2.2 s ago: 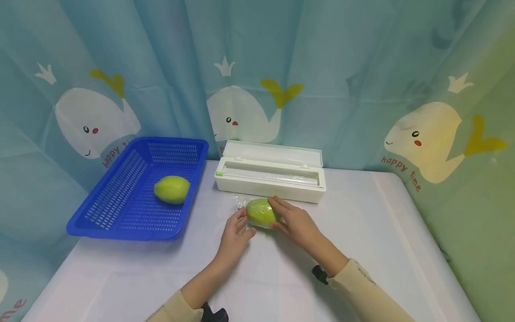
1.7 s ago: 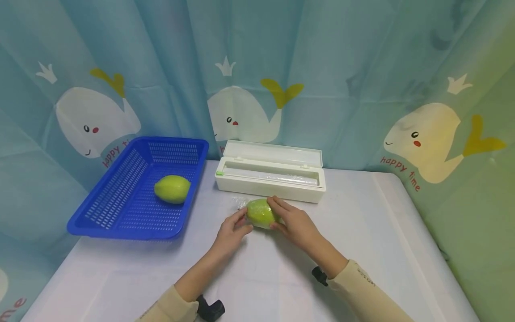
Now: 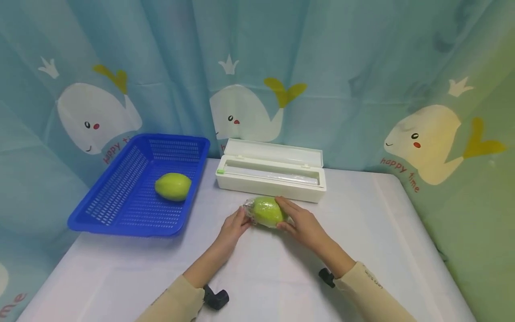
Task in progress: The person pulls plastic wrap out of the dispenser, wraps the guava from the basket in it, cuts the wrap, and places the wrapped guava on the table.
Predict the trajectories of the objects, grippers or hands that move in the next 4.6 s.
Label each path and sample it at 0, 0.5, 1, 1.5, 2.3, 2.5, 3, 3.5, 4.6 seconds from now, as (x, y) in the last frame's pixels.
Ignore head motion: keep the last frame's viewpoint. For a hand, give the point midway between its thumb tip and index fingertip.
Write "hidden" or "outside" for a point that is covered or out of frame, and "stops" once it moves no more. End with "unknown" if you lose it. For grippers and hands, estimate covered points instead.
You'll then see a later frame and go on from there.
green guava wrapped in plastic: (268, 211) (268, 210) (268, 210) (268, 212) (268, 211) (268, 211) (274, 217) (276, 210) (328, 212)
left hand: (243, 204) (249, 195) (247, 198) (251, 200) (252, 198) (250, 197) (255, 205) (261, 199) (314, 205)
right hand: (276, 213) (276, 211) (276, 212) (275, 213) (274, 213) (273, 214) (276, 223) (285, 208) (339, 209)

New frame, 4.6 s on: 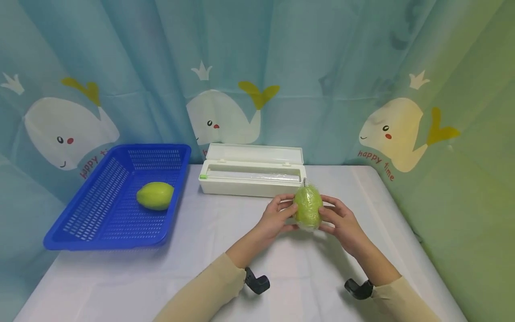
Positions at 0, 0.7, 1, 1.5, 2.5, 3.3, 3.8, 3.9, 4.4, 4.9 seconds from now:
green guava wrapped in plastic: (307, 207) (328, 206) (333, 202) (342, 205) (343, 206) (338, 197) stops
left hand: (296, 202) (318, 202) (324, 201) (331, 203) (297, 203) (216, 168) (218, 173) (219, 175) (218, 173) (216, 171)
right hand: (320, 203) (342, 202) (346, 199) (355, 201) (360, 196) (330, 163) (287, 175) (286, 176) (282, 177) (283, 172)

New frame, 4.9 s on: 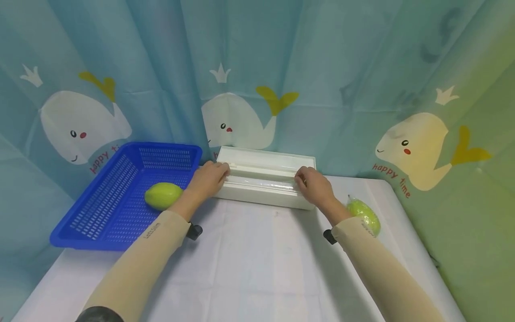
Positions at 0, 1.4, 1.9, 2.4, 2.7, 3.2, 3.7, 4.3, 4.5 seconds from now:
clear plastic wrap sheet: (262, 182) (264, 179) (265, 176) (265, 171) (266, 171) (267, 169) (268, 167) stops
left hand: (227, 175) (224, 169) (224, 161) (225, 154) (225, 151) (224, 145) (223, 139) (221, 133) (221, 132)
right hand: (295, 180) (302, 171) (308, 164) (312, 159) (313, 156) (316, 152) (318, 148) (322, 144) (323, 141)

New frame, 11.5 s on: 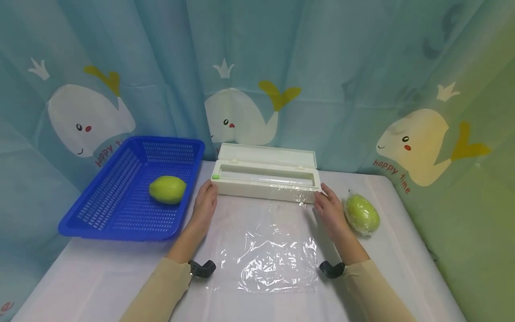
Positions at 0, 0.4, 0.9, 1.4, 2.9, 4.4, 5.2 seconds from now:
green guava with stem: (168, 190) (168, 190) (168, 190) (165, 189) (170, 176) (239, 188) (265, 198)
left hand: (212, 183) (207, 197) (119, 196) (123, 198) (150, 183) (228, 188) (255, 196)
right hand: (320, 188) (321, 184) (233, 176) (171, 180) (173, 180) (247, 197) (273, 208)

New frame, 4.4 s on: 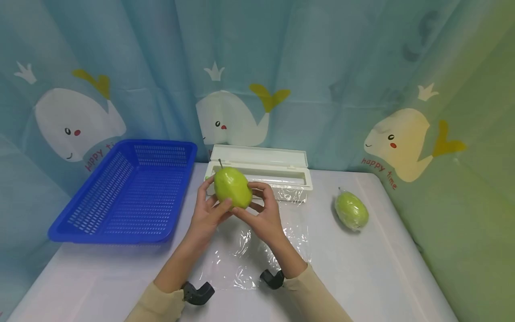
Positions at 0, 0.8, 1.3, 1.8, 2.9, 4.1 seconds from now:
green guava with stem: (233, 188) (258, 197) (254, 207) (261, 212) (263, 225) (261, 226)
left hand: (221, 188) (248, 195) (243, 201) (249, 206) (255, 224) (253, 224)
right hand: (240, 197) (266, 207) (264, 213) (268, 214) (266, 228) (265, 228)

